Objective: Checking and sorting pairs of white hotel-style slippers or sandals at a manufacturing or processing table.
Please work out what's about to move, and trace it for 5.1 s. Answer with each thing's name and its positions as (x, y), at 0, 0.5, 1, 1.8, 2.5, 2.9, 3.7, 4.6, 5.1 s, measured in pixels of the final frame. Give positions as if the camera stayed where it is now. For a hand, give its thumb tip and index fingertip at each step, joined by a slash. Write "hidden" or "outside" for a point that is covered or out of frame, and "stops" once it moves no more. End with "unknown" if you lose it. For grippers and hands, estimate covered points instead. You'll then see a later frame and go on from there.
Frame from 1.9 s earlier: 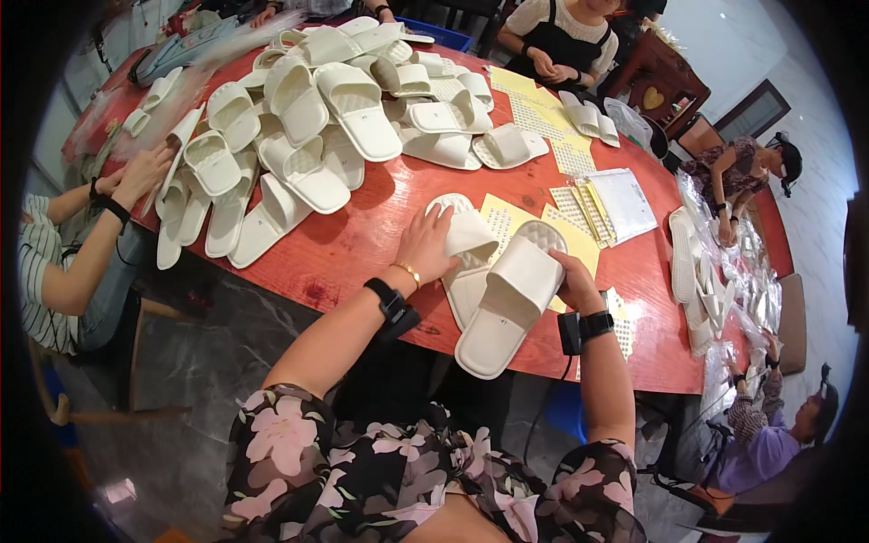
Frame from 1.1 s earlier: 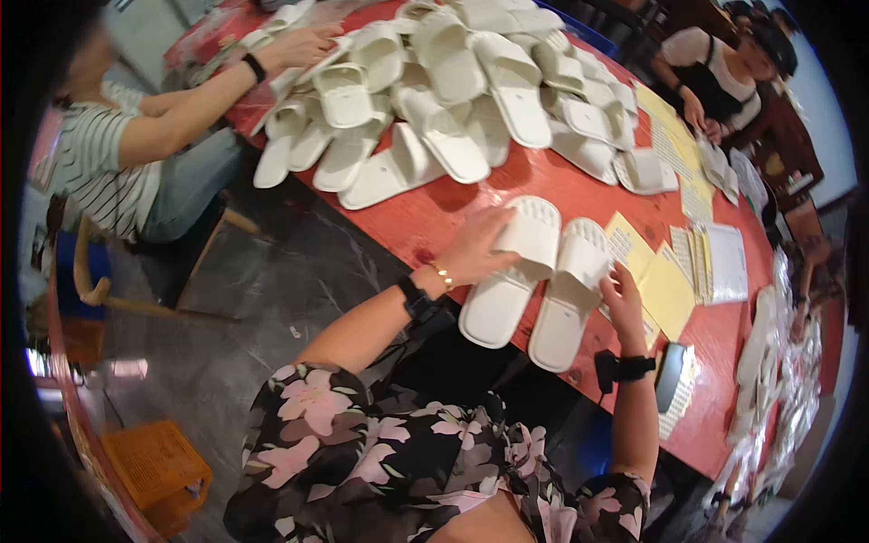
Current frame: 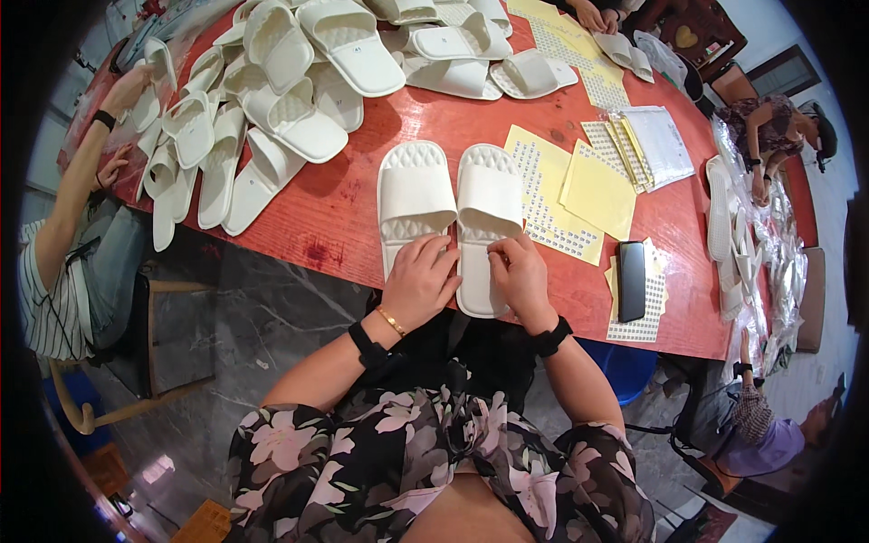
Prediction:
white slide slipper: (415, 217) (415, 217) (415, 217) (415, 217) (415, 217) (415, 217) (412, 223) (383, 218) (400, 214)
white slide slipper: (489, 228) (491, 226) (493, 227) (494, 227) (496, 223) (486, 225) (488, 228) (481, 211) (470, 237)
right hand: (495, 254)/(496, 249) (494, 249)/(498, 246) (495, 251)/(497, 250) (497, 258)/(500, 257) (494, 256)/(502, 250) (492, 252)/(497, 248) (531, 250)/(530, 246) (537, 250)/(532, 247) (511, 252)/(512, 248)

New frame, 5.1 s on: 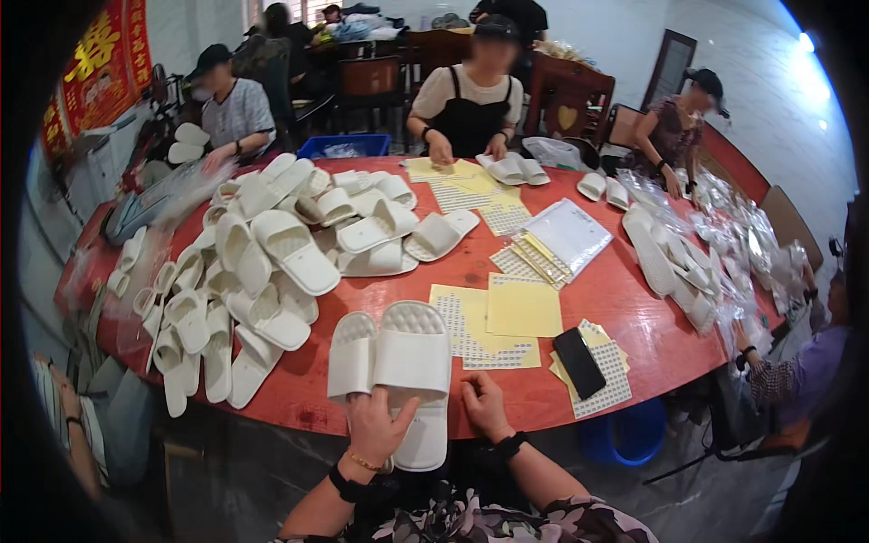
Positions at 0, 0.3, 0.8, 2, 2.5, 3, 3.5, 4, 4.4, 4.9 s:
white slide slipper: (353, 377) (358, 374) (366, 375) (258, 258) hidden hidden hidden hidden hidden hidden
white slide slipper: (414, 383) (416, 387) (423, 390) (319, 269) hidden hidden hidden hidden hidden hidden
white slide slipper: hidden hidden hidden hidden (669, 290) (669, 290) (669, 290) (618, 300) (397, 372) (362, 380)
white slide slipper: hidden hidden hidden hidden (684, 323) (684, 323) (679, 317) (664, 263) (440, 344) (424, 371)
left hand: (416, 403)/(390, 396) (415, 408)/(389, 400) (422, 408)/(397, 395) (314, 262)/(290, 258) (370, 358)/(359, 330) (386, 395)/(374, 373) (390, 398)/(374, 377) (421, 399)/(404, 370) (393, 394)/(386, 369) (354, 396)/(321, 367)
right hand: (463, 384)/(464, 381) (460, 385)/(460, 380) (458, 387)/(457, 382) (471, 387)/(469, 387) (473, 380)/(472, 377) (665, 345)/(678, 352) (669, 331)/(666, 333) (673, 321)/(668, 304) (511, 398)/(485, 375) (460, 410)/(465, 392)

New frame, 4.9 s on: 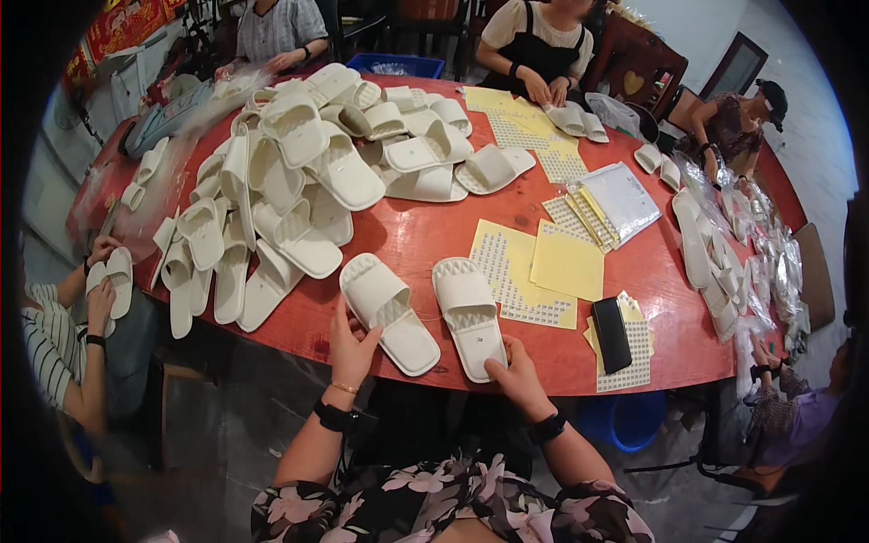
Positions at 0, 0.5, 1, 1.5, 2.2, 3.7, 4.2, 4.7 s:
white slide slipper: (388, 312) (412, 321) (413, 317) (412, 312) (412, 312) (412, 312) (412, 303) (342, 174)
white slide slipper: (470, 316) (466, 315) (463, 313) (462, 310) (460, 309) (466, 311) (458, 311) (403, 202)
left hand: (377, 329)/(345, 294) (393, 332)/(381, 300) (412, 350)/(408, 328) (463, 365)/(462, 341) (464, 366)/(462, 340) (461, 364)/(459, 340) (474, 330)/(450, 303) (394, 194)/(356, 186)
right hand: (487, 361)/(494, 341) (486, 363)/(500, 336) (494, 355)/(501, 339) (480, 346)/(478, 336) (479, 338)/(482, 336) (484, 338)/(493, 321) (509, 343)/(511, 333) (511, 345)/(513, 335)

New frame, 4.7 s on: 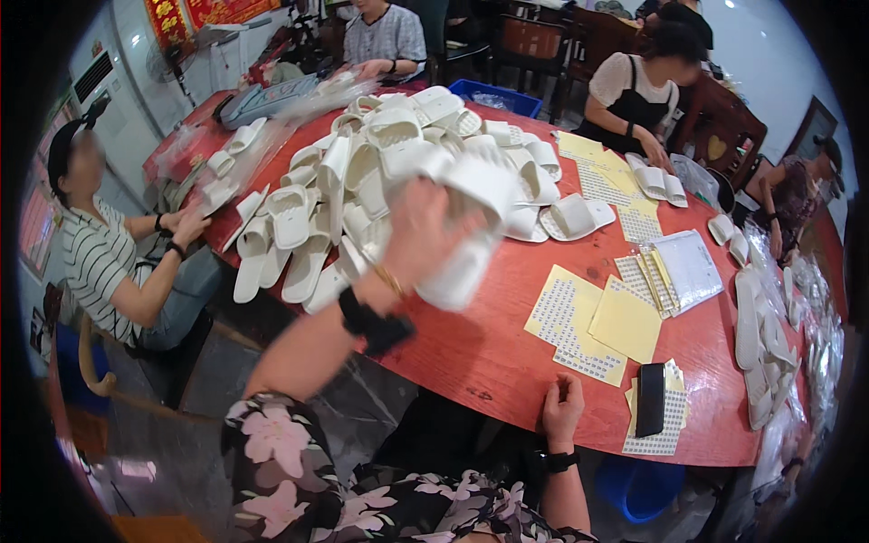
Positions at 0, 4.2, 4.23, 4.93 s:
white slide slipper: hidden (510, 329) (507, 324) (450, 280)
white slide slipper: hidden (544, 379) (544, 379) (484, 351)
left hand: (461, 219)/(424, 204) (455, 359)/(477, 322) (447, 354)/(468, 315) (435, 320)/(443, 305)
right hand: (544, 383)/(548, 374) (589, 395)/(582, 384) (581, 394)/(575, 382) (495, 402)/(499, 373)

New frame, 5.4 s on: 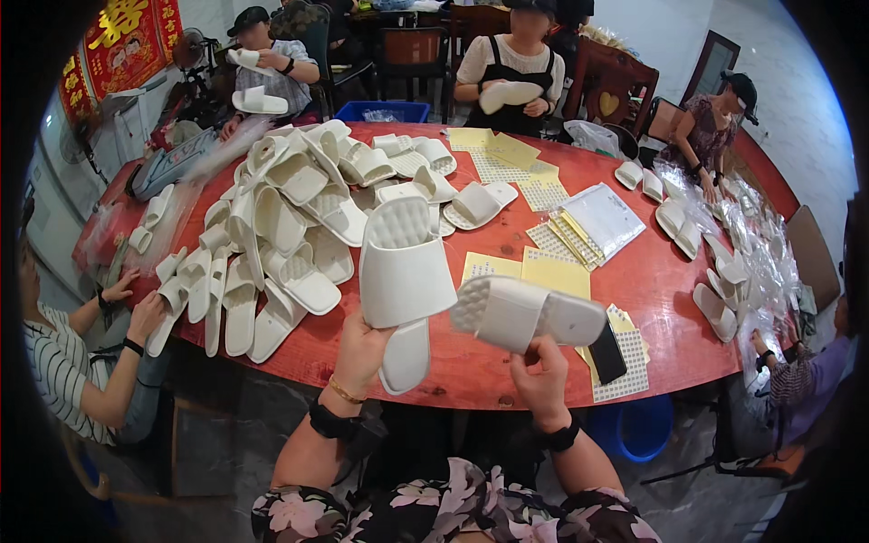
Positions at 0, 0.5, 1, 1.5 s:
white slide slipper: (405, 288) (416, 352) (405, 360) (408, 360)
white slide slipper: (530, 315) (478, 337) (469, 350) (462, 354)
left hand: (399, 318)/(402, 300) (409, 363)/(416, 346) (390, 369)/(372, 340) (390, 358)/(376, 337)
right hand: (513, 352)/(521, 349) (456, 353)/(456, 346) (489, 355)/(499, 342) (484, 347)/(489, 344)

